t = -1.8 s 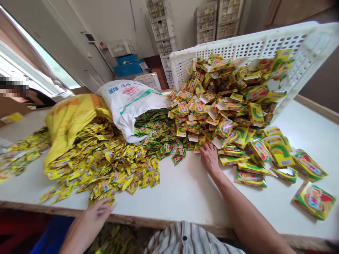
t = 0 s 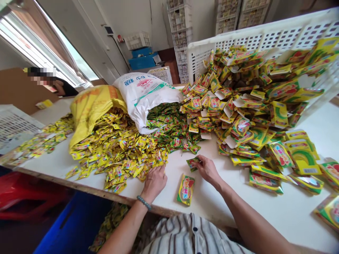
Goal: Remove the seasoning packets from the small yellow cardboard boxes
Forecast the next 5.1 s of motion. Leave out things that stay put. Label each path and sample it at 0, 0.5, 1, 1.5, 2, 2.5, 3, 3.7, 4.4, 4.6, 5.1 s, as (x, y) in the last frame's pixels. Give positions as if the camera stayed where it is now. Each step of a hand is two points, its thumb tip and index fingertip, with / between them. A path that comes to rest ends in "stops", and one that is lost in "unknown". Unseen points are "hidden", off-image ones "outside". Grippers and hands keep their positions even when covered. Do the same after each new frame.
small yellow cardboard box: (186, 190) (186, 190) (184, 184) (178, 183) (182, 185) (178, 185) (179, 183) (176, 181) (179, 184) (177, 184) (169, 186)
green seasoning packet: (193, 164) (189, 169) (191, 167) (193, 165) (191, 171) (187, 170) hidden hidden hidden hidden hidden
yellow seasoning packet: (160, 164) (182, 170) (186, 168) (189, 167) (188, 171) hidden hidden hidden hidden hidden hidden
left hand: (163, 175)/(167, 166) (180, 169)/(180, 163) (191, 191)/(183, 178) (183, 177)/(180, 176) (189, 181)/(186, 173) (185, 178)/(184, 171) (186, 174)/(183, 166) (180, 173)/(175, 166) (179, 173)/(173, 167) (178, 171)/(172, 167) (173, 172)/(168, 167)
right hand: (193, 162)/(195, 165) (185, 167)/(189, 168) unknown

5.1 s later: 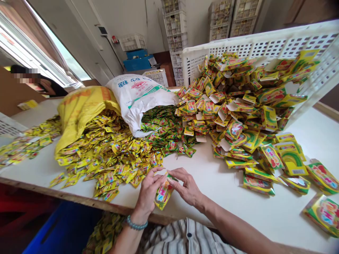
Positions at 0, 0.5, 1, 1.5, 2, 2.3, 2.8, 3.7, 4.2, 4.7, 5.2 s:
green seasoning packet: hidden (181, 150) (180, 170) (182, 171) (181, 173) (183, 171) (186, 167) (182, 169) (203, 165) (204, 168) (186, 184)
yellow seasoning packet: hidden hidden hidden hidden hidden (143, 174) (171, 172) (178, 172) (204, 146) (210, 148) (204, 149)
left hand: (168, 177)/(163, 172) (129, 193)/(125, 190) (172, 160)/(174, 157) (145, 181)/(146, 183) (123, 205)/(123, 211) (151, 178)/(154, 172) (173, 171)/(171, 166) (179, 164)/(180, 162) (188, 163)/(182, 152) (199, 171)/(204, 161) (192, 162)/(191, 155)
right hand: (169, 183)/(164, 177) (182, 153)/(180, 151) (183, 172)/(181, 170) (187, 169)/(185, 166) (183, 171)/(179, 164) (186, 169)/(185, 167) (187, 164)/(185, 158) (183, 165)/(187, 166) (205, 147)/(206, 147) (213, 145)/(214, 144) (209, 146)/(209, 146)

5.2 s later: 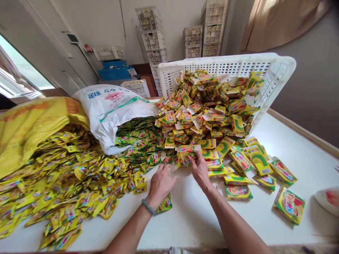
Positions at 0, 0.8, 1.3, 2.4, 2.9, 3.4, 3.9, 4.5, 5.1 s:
yellow seasoning packet: (185, 159) (172, 172) (172, 172) (171, 177) (170, 179) (169, 176) (165, 179) (165, 180) (165, 183)
small yellow cardboard box: (172, 168) (156, 173) (160, 192) (160, 202) (157, 204) (159, 202) (156, 203) (156, 204) (159, 205)
left hand: (174, 176)/(173, 168) (153, 170)/(150, 178) (165, 188)/(163, 182) (165, 193)/(164, 182) (163, 193)/(161, 179) (165, 190)/(161, 179) (161, 188)/(159, 178) (161, 191)/(160, 182) (163, 191)/(161, 181)
right hand: (189, 156)/(190, 156) (175, 173)/(174, 170) (175, 169)/(175, 164) (172, 177)/(175, 175) (172, 185)/(173, 184) (170, 176)/(173, 172) (166, 180)/(165, 180) (165, 181)/(167, 180) (161, 182)/(165, 187)

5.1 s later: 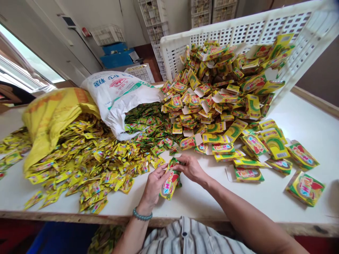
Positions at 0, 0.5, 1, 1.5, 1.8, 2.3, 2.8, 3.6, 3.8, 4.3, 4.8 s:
small yellow cardboard box: (169, 184) (167, 184) (165, 183) (167, 184) (167, 184) (166, 185) (167, 185) (164, 179) (167, 181) (162, 180) (164, 182)
left hand: (173, 172)/(170, 163) (171, 173)/(168, 163) (169, 172)/(165, 162) (171, 173)/(167, 164) (171, 173)/(168, 164) (170, 174)/(167, 166) (170, 176)/(167, 167) (164, 169)/(158, 160) (169, 175)/(163, 164) (162, 171)/(159, 165) (165, 172)/(162, 165)
right hand: (170, 165)/(174, 169) (171, 165)/(173, 167) (169, 167)/(171, 166) (169, 167)/(170, 166) (171, 164)/(174, 165) (173, 163)/(171, 164) (171, 169)/(171, 169) (169, 168)/(167, 163) (169, 168)/(168, 169) (167, 173)/(164, 167) (169, 167)/(169, 170)

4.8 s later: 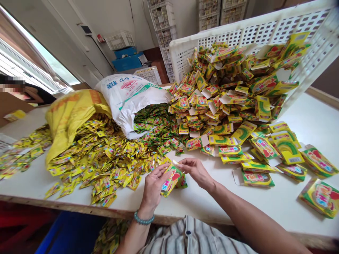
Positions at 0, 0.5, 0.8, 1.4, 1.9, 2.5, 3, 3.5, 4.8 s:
green seasoning packet: (182, 181) (182, 181) (180, 184) (177, 188) (178, 187) (174, 182) (176, 162) (209, 140) (186, 162)
small yellow cardboard box: (170, 181) (163, 183) (161, 192) hidden hidden hidden hidden hidden hidden
small yellow cardboard box: (194, 144) (194, 144) (194, 144) (194, 144) (194, 144) (194, 144) (194, 144) (194, 142) (179, 179)
yellow seasoning packet: hidden hidden hidden hidden (172, 166) (189, 163) (183, 160) (211, 138) (185, 162)
left hand: (171, 171)/(169, 164) (166, 171)/(164, 166) (160, 188)/(157, 180) (145, 179)/(143, 168) (150, 179)/(156, 170) (179, 180)/(171, 180) (179, 164)/(176, 161) (196, 142)/(191, 137) (186, 173)/(182, 166)
right hand: (175, 166)/(175, 169) (172, 173)/(168, 172) unknown

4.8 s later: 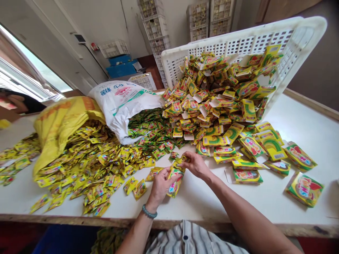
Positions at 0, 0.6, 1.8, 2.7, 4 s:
small yellow cardboard box: (174, 181) (171, 184) (166, 189) (164, 180) (166, 182)
yellow seasoning packet: (179, 164) (176, 167) (173, 172) hidden hidden
left hand: (179, 175)/(176, 169) (174, 177)/(174, 167) (172, 183)/(173, 172) (162, 168)/(157, 164) (165, 173)/(163, 167)
right hand: (178, 164)/(181, 162) (175, 167)/(176, 167) (175, 180)/(174, 175) (170, 168)/(170, 163) (170, 171)/(171, 170)

